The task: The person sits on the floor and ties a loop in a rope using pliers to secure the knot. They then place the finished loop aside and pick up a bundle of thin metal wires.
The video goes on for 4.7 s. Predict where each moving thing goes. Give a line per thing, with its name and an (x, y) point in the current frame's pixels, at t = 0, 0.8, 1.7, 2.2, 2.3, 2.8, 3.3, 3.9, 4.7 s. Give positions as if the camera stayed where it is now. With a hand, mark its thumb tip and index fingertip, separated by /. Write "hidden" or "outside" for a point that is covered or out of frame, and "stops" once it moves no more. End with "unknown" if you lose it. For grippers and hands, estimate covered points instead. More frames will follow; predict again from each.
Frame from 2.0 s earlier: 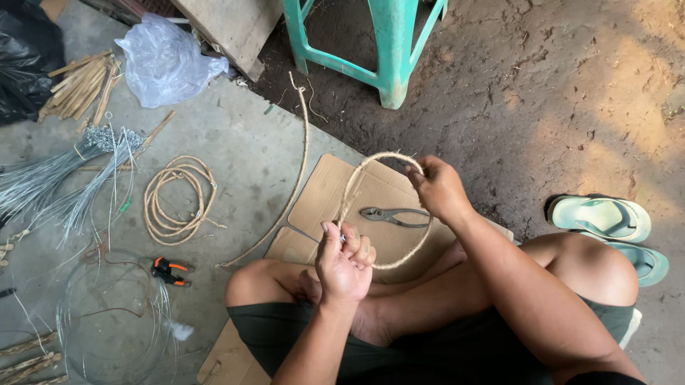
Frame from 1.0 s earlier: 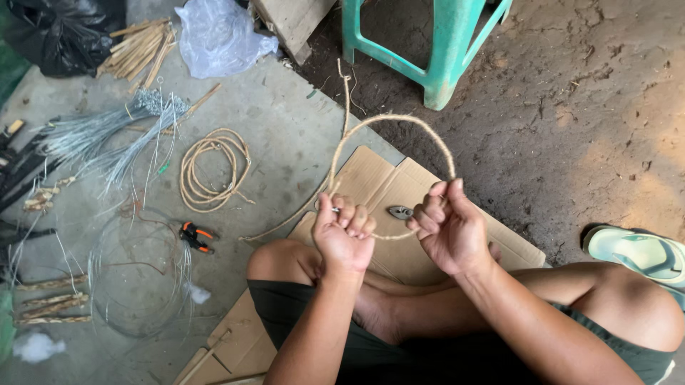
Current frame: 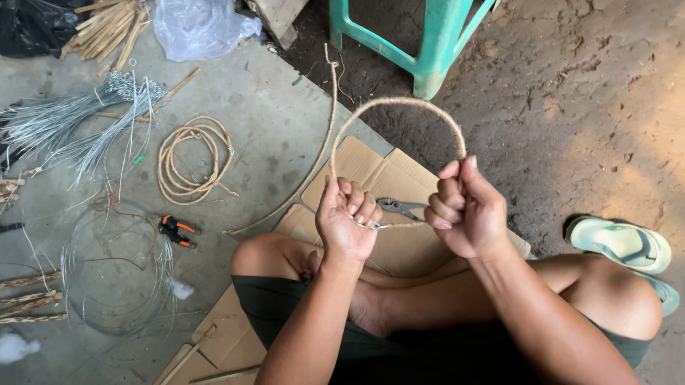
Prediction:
tan rope loop: (398, 101) (399, 87) (418, 84) (403, 85) (400, 89) (396, 110) (394, 121) (409, 141) (407, 153)
left hand: (330, 175)/(347, 193) (325, 171)/(345, 189) (333, 178)/(362, 187) (321, 175)/(343, 195) (319, 174)/(340, 195) (317, 168)/(331, 185) (315, 165)/(327, 183) (320, 165)/(347, 171) (328, 156)/(338, 157)
right hand: (472, 160)/(444, 178) (480, 170)/(451, 190) (499, 152)/(475, 157) (481, 156)/(454, 174) (479, 155)/(450, 178) (467, 162)/(449, 179) (459, 169)/(443, 192) (467, 160)/(452, 179) (438, 182)/(422, 195)

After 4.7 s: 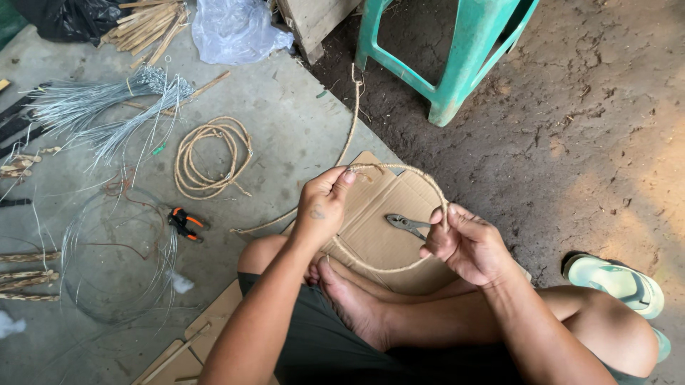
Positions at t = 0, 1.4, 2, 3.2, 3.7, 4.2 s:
tan rope loop: (426, 178) (400, 252) (390, 257) (421, 136) (427, 134) (427, 115)
left hand: (352, 171)/(359, 173) (344, 185)/(362, 186) (341, 169)/(356, 173) (354, 175)/(368, 182) (352, 171)/(374, 172) (346, 185)/(366, 211)
right hand: (452, 208)/(435, 218) (469, 176)/(451, 184) (459, 190)/(442, 201) (484, 172)/(463, 172) (488, 183)/(469, 190) (503, 187)/(477, 209)

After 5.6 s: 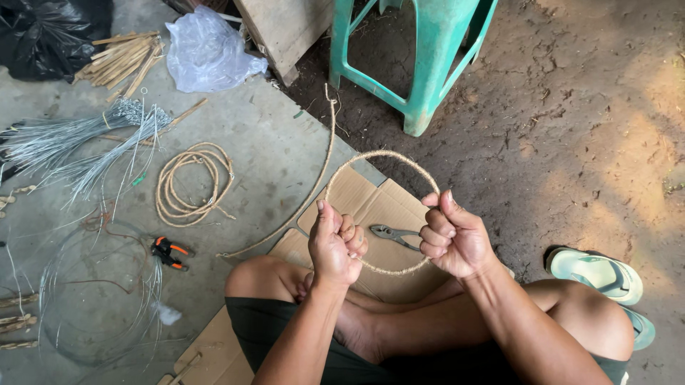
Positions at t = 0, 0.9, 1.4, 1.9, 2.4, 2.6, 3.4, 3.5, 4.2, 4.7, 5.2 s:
tan rope loop: (387, 153) (399, 150) (401, 154) (416, 169) (407, 290) (396, 289) (389, 260) (387, 261) (377, 266) (366, 264) (363, 277)
left hand: (316, 201)/(332, 229) (328, 202)/(347, 214) (336, 202)/(352, 215) (339, 205)/(359, 213) (361, 209)/(378, 223) (356, 205)/(369, 219) (329, 198)/(342, 198) (334, 201)/(343, 183) (331, 202)/(343, 186) (333, 193)/(343, 188) (336, 191)/(343, 195)
right hand: (452, 194)/(433, 202) (459, 182)/(444, 196) (450, 182)/(437, 196) (451, 185)/(437, 201) (432, 189)/(421, 191) (421, 199)/(412, 197) (449, 184)/(436, 184) (446, 186)/(434, 186) (441, 195)/(426, 203) (430, 198)/(418, 202) (419, 213)/(411, 215)

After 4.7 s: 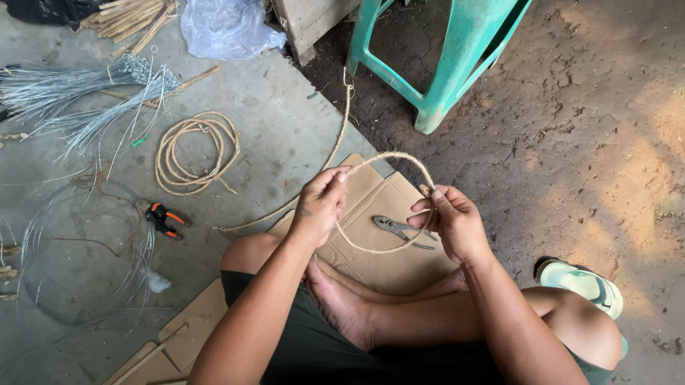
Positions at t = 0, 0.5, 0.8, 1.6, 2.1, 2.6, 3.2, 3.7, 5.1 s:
tan rope loop: (369, 250) (365, 263) (468, 151) (388, 146) (222, 126) hidden hidden hidden hidden
tan rope length with knotted end: (324, 167) (324, 167) (324, 167) (324, 167) (324, 167) (315, 174) (347, 161) (398, 129) (369, 242)
left hand: (344, 175)/(354, 172) (347, 174)/(353, 179) (334, 174)/(347, 170) (343, 199)/(351, 196) (199, 167)/(194, 157) (316, 180)/(307, 174) (349, 176)/(334, 169) (352, 173)/(353, 163) (418, 249)/(426, 234)
right hand: (441, 192)/(428, 194) (428, 206)/(419, 206) (452, 191)/(444, 187) (440, 203)/(431, 204) (433, 203)/(425, 204) (407, 226)/(403, 220) (421, 194)/(414, 192) (465, 170)/(463, 157) (538, 191)/(520, 194)

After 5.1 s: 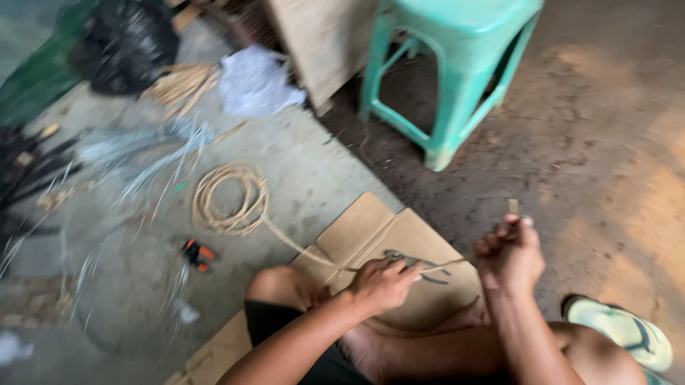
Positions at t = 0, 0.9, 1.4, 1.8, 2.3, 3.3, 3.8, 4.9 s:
tan rope length with knotted end: (348, 268) (389, 272) (382, 275) (379, 286) (389, 299) (386, 302) (382, 310) (379, 314)
left hand: (414, 277)/(422, 262) (246, 227)/(251, 213) (257, 222)/(255, 206) (270, 220)/(271, 203) (309, 225)/(317, 209) (344, 238)/(355, 224) (374, 253)/(383, 240) (357, 251)/(368, 239)
right hand: (527, 219)/(509, 222) (540, 212)/(527, 210) (534, 212)/(526, 212) (520, 205)/(512, 206) (482, 221)/(472, 219) (446, 238)/(442, 241) (409, 265)/(407, 264) (421, 251)/(419, 249)

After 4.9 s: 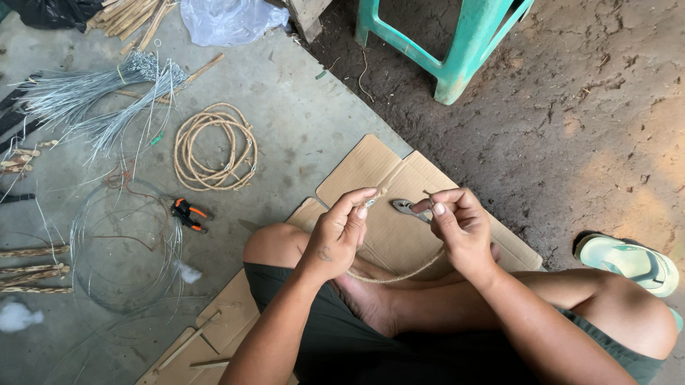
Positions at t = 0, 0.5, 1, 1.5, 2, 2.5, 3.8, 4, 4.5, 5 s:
tan rope length with knotted end: (394, 280) (396, 263) (404, 240) (404, 248) (391, 226) (350, 229) (341, 218) (339, 218) (334, 231) (330, 219)
gray metal pliers: (409, 209) (409, 209) (409, 209) (409, 209) (409, 209) (427, 212) (364, 188) (361, 187) (356, 181) (375, 158)
left hand: (365, 210)/(376, 195) (376, 211)/(374, 209) (398, 232)/(401, 227) (399, 238)/(399, 245) (363, 191)/(368, 192) (326, 184)/(332, 188) (329, 184)/(331, 189) (327, 183)/(329, 188) (321, 181)/(322, 187) (332, 186)/(331, 192)
right hand: (438, 204)/(434, 202) (423, 230)/(422, 226) (408, 246)/(415, 242) (412, 248)/(417, 244) (451, 188)/(453, 180) (435, 234)/(442, 209) (364, 206)/(362, 201) (366, 205)/(357, 198) (366, 196)/(340, 171) (355, 168)/(373, 169)

